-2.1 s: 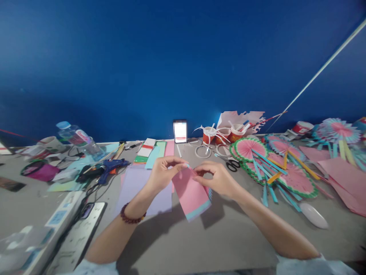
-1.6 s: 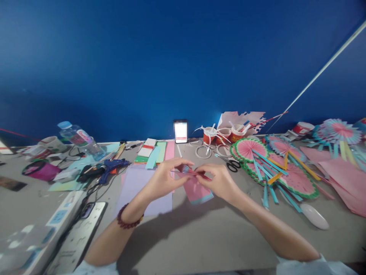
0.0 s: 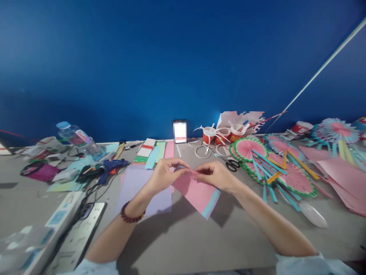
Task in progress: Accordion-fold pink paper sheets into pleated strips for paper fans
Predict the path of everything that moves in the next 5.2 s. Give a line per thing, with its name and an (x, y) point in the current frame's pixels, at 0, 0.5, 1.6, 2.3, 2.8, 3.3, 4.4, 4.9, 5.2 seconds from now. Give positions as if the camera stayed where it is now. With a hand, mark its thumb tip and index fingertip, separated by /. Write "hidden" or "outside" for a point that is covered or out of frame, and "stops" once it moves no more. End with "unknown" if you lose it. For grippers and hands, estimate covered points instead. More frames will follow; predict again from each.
pink pleated paper sheet with light blue edges: (194, 189) (194, 187) (187, 192) (191, 191) (186, 190) (194, 180) (194, 182) stops
left hand: (190, 169)/(189, 170) (190, 169)/(190, 171) (188, 178)/(193, 173) (190, 179)/(195, 175) (189, 175)/(192, 171) (189, 170)/(186, 169) (190, 174)/(188, 179) (188, 170)/(187, 173) (190, 169)/(188, 172)
right hand: (193, 178)/(190, 176) (193, 175)/(193, 176) (193, 188)/(189, 184) (191, 187)/(190, 186) (191, 186)/(187, 183) (195, 175)/(189, 172) (195, 174)/(192, 179) (193, 172)/(190, 174) (194, 172)/(192, 174)

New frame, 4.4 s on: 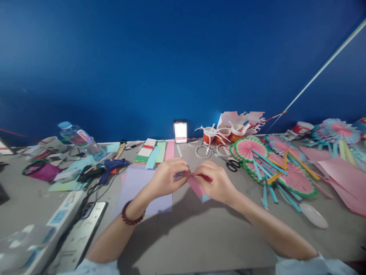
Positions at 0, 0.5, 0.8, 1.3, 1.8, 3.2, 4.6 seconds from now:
pink pleated paper sheet with light blue edges: (194, 182) (192, 184) (193, 183) (192, 177) (192, 172) (188, 164) (198, 169)
left hand: (190, 174)/(189, 179) (189, 170)/(188, 173) (191, 170)/(188, 173) (184, 165)/(182, 167) (181, 160)/(182, 162) (185, 166)/(192, 167) (190, 170)/(190, 173)
right hand: (196, 174)/(193, 179) (194, 173)/(190, 174) (194, 173)/(192, 174) (202, 166)/(200, 166) (204, 161)/(201, 158) (193, 180)/(187, 172) (205, 170)/(205, 164)

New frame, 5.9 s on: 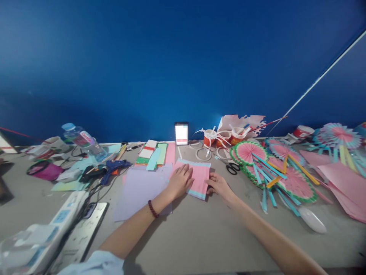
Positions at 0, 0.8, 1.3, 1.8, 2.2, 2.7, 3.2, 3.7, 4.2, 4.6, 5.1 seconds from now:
left hand: (193, 179)/(192, 170) (192, 179)/(192, 167) (192, 182)/(192, 167) (187, 179)/(187, 164) (186, 173)/(188, 164) (186, 174)/(188, 164) (187, 174)/(188, 164) (183, 168)/(186, 161) (183, 170)/(187, 164) stops
right hand: (204, 180)/(206, 177) (208, 180)/(214, 167) (197, 179)/(191, 174) (190, 192)/(184, 177) (195, 193)/(187, 180) (212, 205)/(202, 189) unknown

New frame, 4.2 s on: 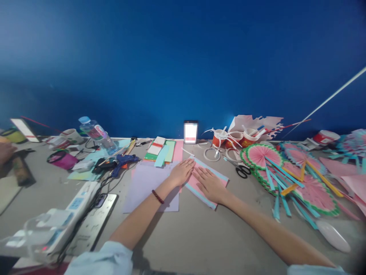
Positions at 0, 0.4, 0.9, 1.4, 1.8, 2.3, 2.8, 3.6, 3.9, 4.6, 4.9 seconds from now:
right hand: (197, 183)/(192, 171) (203, 188)/(196, 177) (215, 202)/(207, 187) (226, 198)/(218, 195) (199, 173)/(193, 166) (195, 182)/(191, 169) (207, 193)/(199, 181) (228, 205)/(217, 196) (214, 183)/(211, 186) (198, 187)/(192, 176) (202, 192)/(195, 179)

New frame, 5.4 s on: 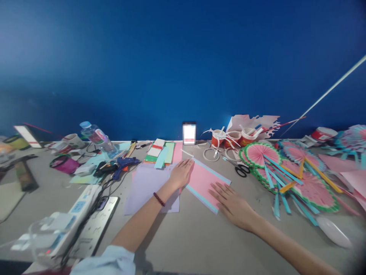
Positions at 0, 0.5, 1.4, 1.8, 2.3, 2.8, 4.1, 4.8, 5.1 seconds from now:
pink pleated paper sheet with light blue edges: (202, 183) (203, 182) (207, 164) (205, 163) (199, 161) (203, 177) (203, 175) stops
left hand: (187, 171)/(193, 161) (189, 170)/(195, 163) (177, 153)/(189, 161) (188, 162)/(182, 168) (196, 166)/(190, 160) (193, 199)/(194, 194) (196, 194)/(194, 197) (193, 191)/(195, 191) (193, 191)/(195, 191)
right hand: (220, 204)/(208, 191) (234, 209)/(221, 196) (233, 168)/(230, 165) (227, 152)/(226, 145) (203, 184)/(201, 176) (221, 199)/(214, 197) (223, 192)/(219, 192) stops

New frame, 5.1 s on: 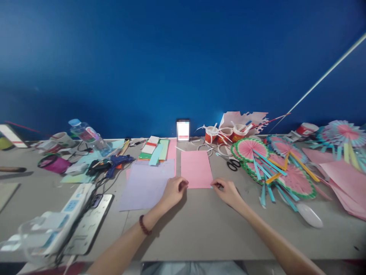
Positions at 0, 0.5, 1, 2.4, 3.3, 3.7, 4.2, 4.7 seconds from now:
left hand: (186, 186)/(188, 185) (184, 186)/(188, 186) (185, 185)/(189, 185) (210, 198)/(213, 191) (209, 199)/(213, 191) stops
right hand: (215, 186)/(212, 188) (215, 185)/(210, 186) (215, 185)/(211, 187) (222, 187)/(211, 183) (225, 195)/(212, 187) (227, 196)/(212, 188) (226, 194)/(211, 186) (225, 193)/(213, 187)

